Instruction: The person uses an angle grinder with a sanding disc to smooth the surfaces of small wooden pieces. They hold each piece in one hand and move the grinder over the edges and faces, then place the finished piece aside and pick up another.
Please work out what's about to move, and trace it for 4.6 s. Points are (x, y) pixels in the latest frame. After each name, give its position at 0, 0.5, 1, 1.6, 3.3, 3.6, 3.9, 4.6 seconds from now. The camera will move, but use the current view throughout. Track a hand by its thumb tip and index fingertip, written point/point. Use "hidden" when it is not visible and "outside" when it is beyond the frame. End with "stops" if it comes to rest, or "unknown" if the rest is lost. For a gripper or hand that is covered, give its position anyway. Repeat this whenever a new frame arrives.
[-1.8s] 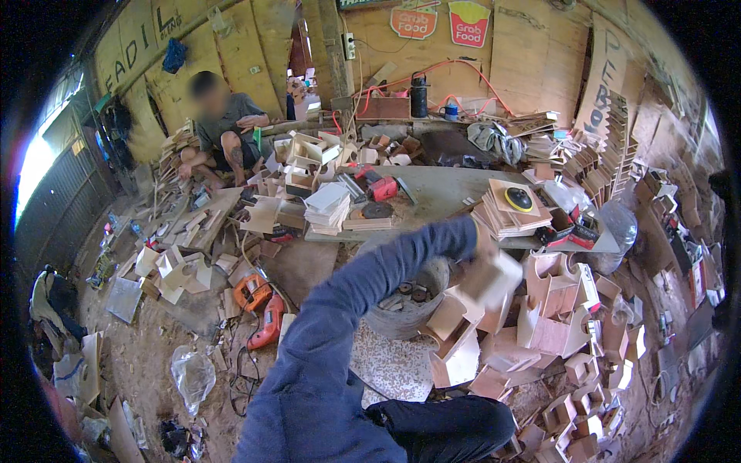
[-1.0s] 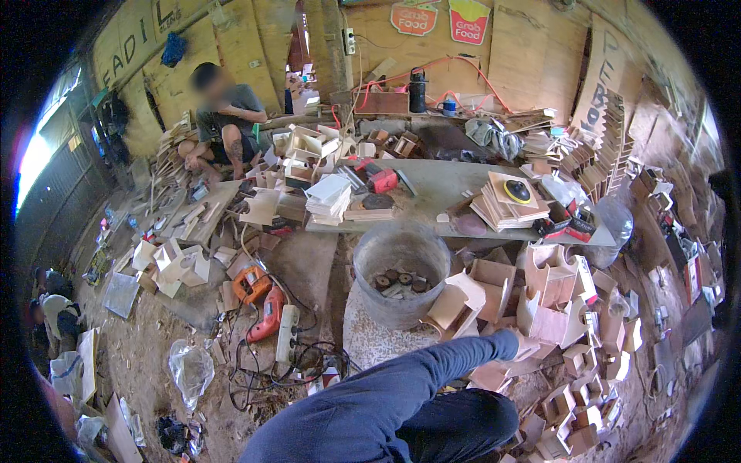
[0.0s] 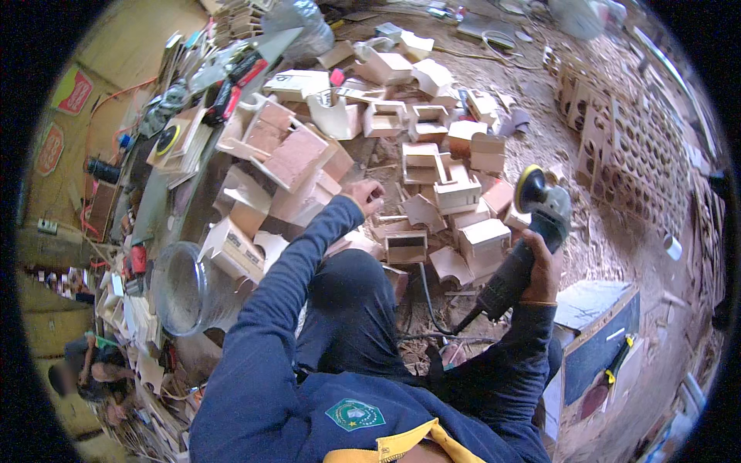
angle grinder with yellow sanding disc: (530, 245) (532, 243) (533, 245) (529, 231) (520, 224) (534, 232) (512, 229) (516, 225)
small wooden box: (391, 226) (416, 218) (408, 192) (421, 139) (471, 138) (470, 136) (456, 143) (481, 162)
left hand: (381, 201)/(382, 192) (415, 210)/(402, 207) (411, 186)/(411, 170) (407, 109)/(393, 119) (453, 114)/(447, 121) (443, 106)/(447, 111) (420, 109)/(445, 116) (456, 139)/(472, 150)
right hand: (530, 230)/(531, 231) (526, 232)/(535, 229) (526, 234)/(542, 226) (513, 231)/(533, 217) (500, 239)/(526, 219) (519, 228)/(533, 221) (495, 235)/(517, 220) (495, 230)/(525, 217)

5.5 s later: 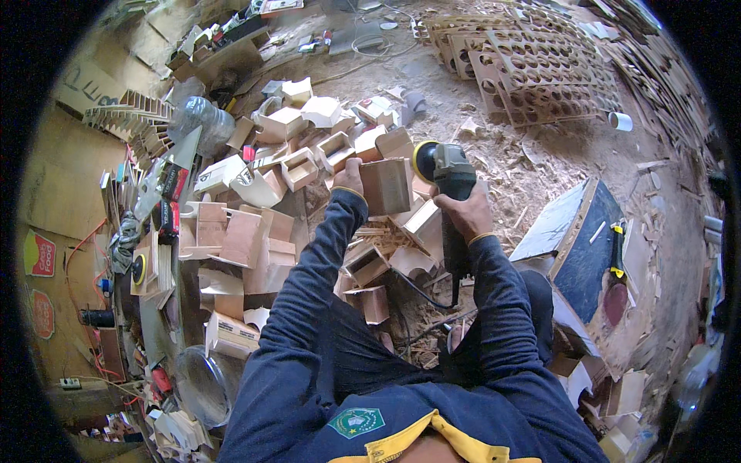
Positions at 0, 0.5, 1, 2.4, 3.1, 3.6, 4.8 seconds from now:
angle grinder with yellow sanding disc: (453, 194) (443, 194) (446, 187) (435, 191) (466, 196) (466, 199) (453, 204)
small wooden box: (383, 186) (379, 157) (378, 163) (362, 148) (271, 257) hidden hidden
small wooden box: (326, 279) (326, 279) (326, 279) (326, 279) (326, 279) (326, 279) (288, 237)
left hand: (353, 156)/(362, 173) (358, 152)/(363, 151) (349, 148)/(357, 149) (339, 149)/(356, 146) (254, 243)/(258, 236) (147, 289)/(140, 286) (272, 230)/(261, 229)
right hand: (434, 196)/(456, 182) (426, 209)/(447, 185) (432, 201)/(452, 180) (415, 198)/(430, 181) (462, 179)/(458, 188) (460, 182)/(452, 192) (436, 210)/(445, 197)

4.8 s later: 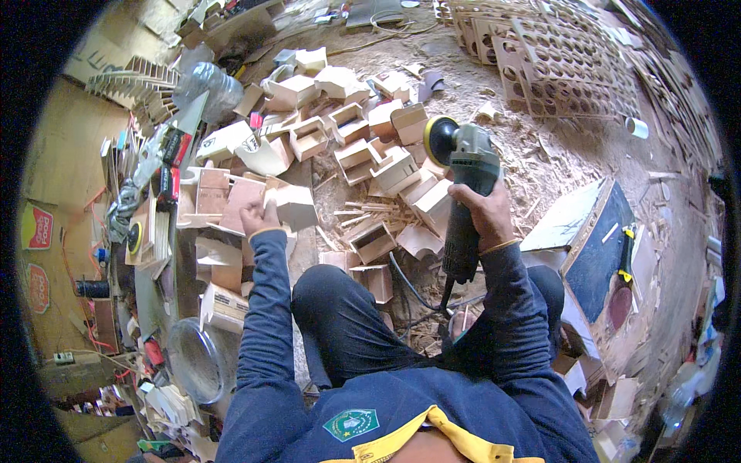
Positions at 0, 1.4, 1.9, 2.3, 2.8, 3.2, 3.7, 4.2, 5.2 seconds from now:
angle grinder with yellow sanding disc: (470, 185) (454, 178) (468, 173) (454, 175) (461, 176) (460, 184) (457, 180) (454, 177) (455, 174)
small wooden box: (292, 207) (377, 112) (380, 116) (376, 131) (382, 123) (378, 126) (382, 147) (399, 152) (392, 136)
left hand: (276, 200)/(264, 198) (365, 108)/(361, 107) (353, 108)/(357, 116) (355, 115)/(361, 127) (359, 113)/(364, 129) (330, 113)/(356, 110) (342, 122)/(358, 125) (369, 124)/(382, 135) (360, 129)/(375, 124)
right hand: (453, 190)/(462, 178) (435, 194)/(461, 166) (445, 181)/(472, 163) (433, 189)/(462, 159) (441, 188)/(464, 164) (442, 198)/(460, 173) (437, 193)/(457, 167) stops

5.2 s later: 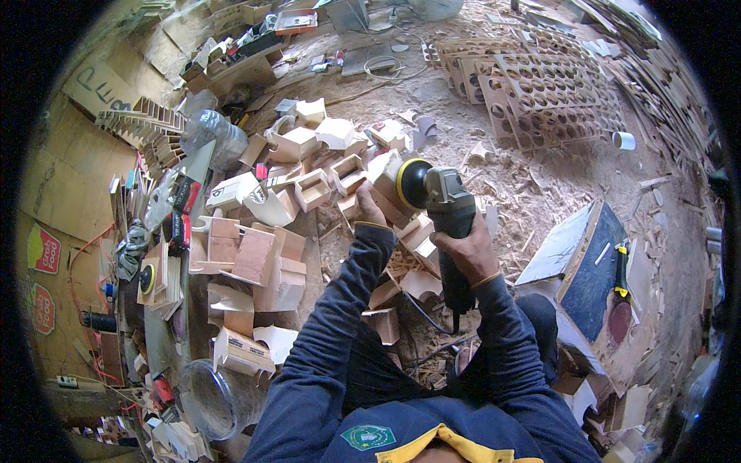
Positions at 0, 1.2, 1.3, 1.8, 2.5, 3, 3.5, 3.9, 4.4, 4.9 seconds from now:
small wooden box: (390, 188) (388, 194) (385, 184) (383, 184) (369, 180) (371, 175) (378, 180) (375, 182) (383, 200) (380, 173)
left hand: (361, 182)/(374, 175) (367, 179)/(371, 182) (366, 176)/(371, 178) (362, 177)/(364, 174) (348, 170)/(355, 171) (334, 171)/(349, 169) (359, 170)/(373, 173) (357, 169)/(371, 172) (357, 181)/(369, 186) (373, 177)/(370, 178)
right hand: (433, 237)/(452, 210) (442, 234)/(461, 208) (435, 242)/(455, 209) (435, 240)/(456, 208) (428, 237)/(438, 214) (446, 225)/(455, 219) (423, 238)/(438, 209) (439, 225)/(454, 212) (443, 223)/(449, 219) (452, 229)/(455, 222)

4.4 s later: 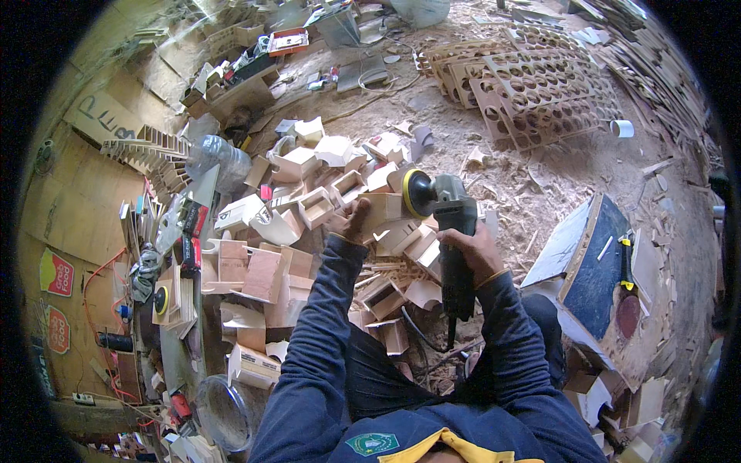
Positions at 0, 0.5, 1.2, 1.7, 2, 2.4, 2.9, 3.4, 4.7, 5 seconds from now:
angle grinder with yellow sanding disc: (455, 227) (455, 227) (474, 225) (476, 234) (482, 233) (468, 233) (442, 234) (438, 233) (440, 232) (456, 229)
small wooden box: (382, 213) (378, 187) hidden hidden hidden hidden hidden hidden hidden hidden
small wooden box: hidden hidden (362, 224) (362, 224) (362, 222) (346, 215) (351, 188) (365, 187) (371, 189) (376, 191)
left hand: (355, 197)/(367, 201) (371, 191)/(369, 193) (163, 332)/(164, 339) (366, 228)/(362, 231) (373, 237)/(371, 228) (336, 207)/(332, 213) (320, 181)/(328, 191) (341, 180)/(342, 198) stops
right hand: (439, 232)/(446, 227) (451, 237)/(454, 229) (466, 224)/(457, 227) (462, 235)/(473, 228) (465, 241)/(477, 231) (452, 245)/(465, 228) (426, 253)/(446, 220) (425, 250)/(447, 223) (428, 247)/(449, 221) (438, 239)/(462, 219)

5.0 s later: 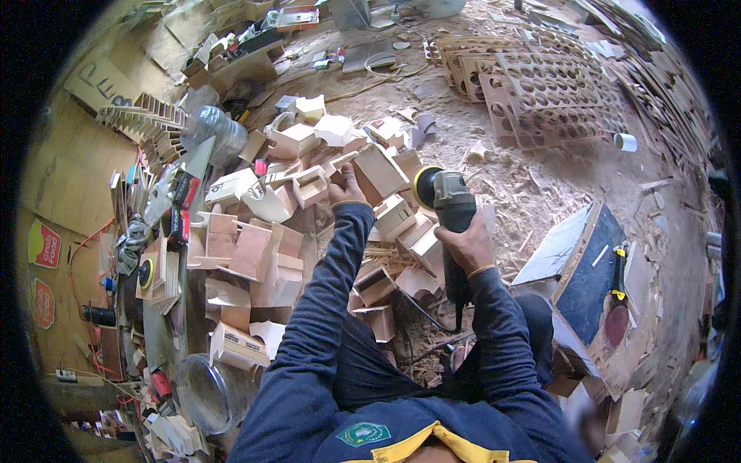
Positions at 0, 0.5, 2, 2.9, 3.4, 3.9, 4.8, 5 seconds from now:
small wooden box: (376, 174) (376, 185) (373, 181) (395, 201) (389, 175) (389, 180) (371, 175) (371, 172)
left hand: (346, 160)/(345, 178) (346, 170)/(347, 191) (336, 169)/(358, 166) (369, 179)/(378, 188) (366, 174)/(371, 172) (366, 175)/(366, 171) (329, 168)/(357, 158) (326, 168)/(353, 156)

